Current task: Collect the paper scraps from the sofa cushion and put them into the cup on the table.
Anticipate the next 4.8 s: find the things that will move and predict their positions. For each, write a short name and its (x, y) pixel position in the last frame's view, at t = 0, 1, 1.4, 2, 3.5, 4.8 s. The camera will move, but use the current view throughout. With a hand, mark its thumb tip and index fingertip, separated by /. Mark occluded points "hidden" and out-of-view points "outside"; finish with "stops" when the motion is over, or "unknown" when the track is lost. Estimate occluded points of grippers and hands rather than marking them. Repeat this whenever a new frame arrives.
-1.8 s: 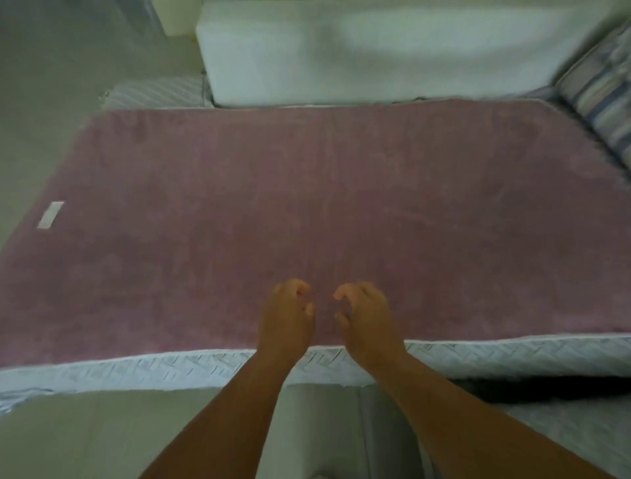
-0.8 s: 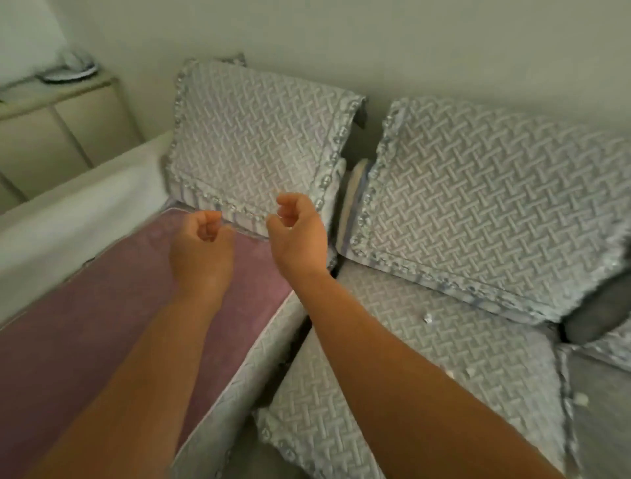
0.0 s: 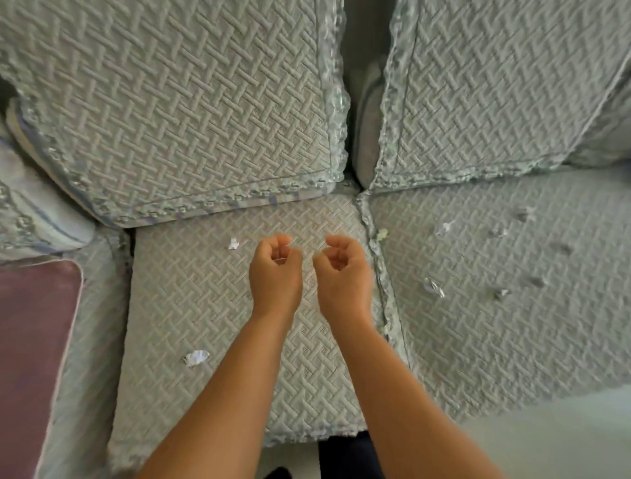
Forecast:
left hand: (295, 248)/(291, 237) (245, 246)/(229, 225) (238, 256)/(246, 250) (190, 316)/(202, 306) (349, 267)/(353, 275) (399, 229)/(398, 231)
right hand: (318, 253)/(325, 238) (248, 256)/(272, 227) (249, 292)/(247, 282) (236, 281)/(240, 291) (366, 282)/(356, 272) (411, 278)/(408, 272)

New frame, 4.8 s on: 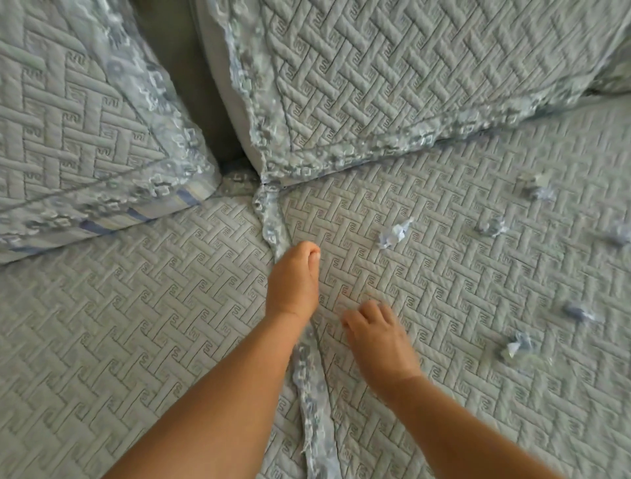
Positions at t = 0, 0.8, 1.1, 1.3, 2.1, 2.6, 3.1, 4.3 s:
crumpled white paper scrap: (395, 233) (395, 233) (402, 222) (421, 215) hidden hidden hidden hidden
left hand: (312, 246)/(317, 248) (379, 217)/(374, 214) (404, 217)/(400, 226) (427, 207)/(424, 219) unknown
right hand: (347, 331)/(341, 320) (340, 284)/(345, 283) (389, 276)/(392, 287) (427, 257)/(424, 272) unknown

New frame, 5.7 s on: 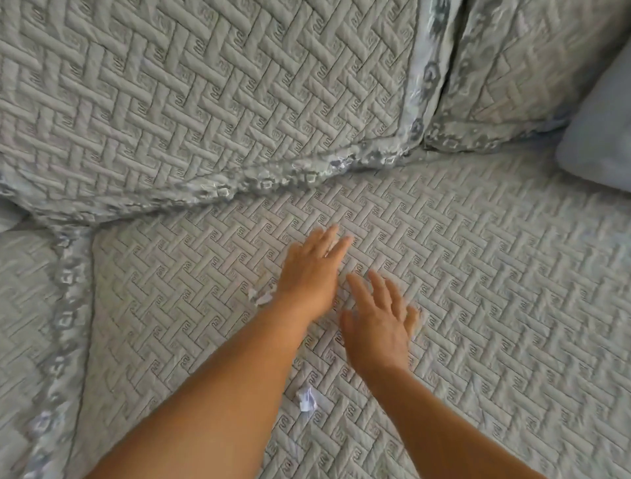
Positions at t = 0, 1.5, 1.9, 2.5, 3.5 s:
left hand: (324, 267)/(348, 228) (247, 391)/(249, 382) (299, 412)/(307, 408) unknown
right hand: (348, 305)/(352, 268) (288, 398)/(281, 399) (378, 457)/(357, 471) unknown

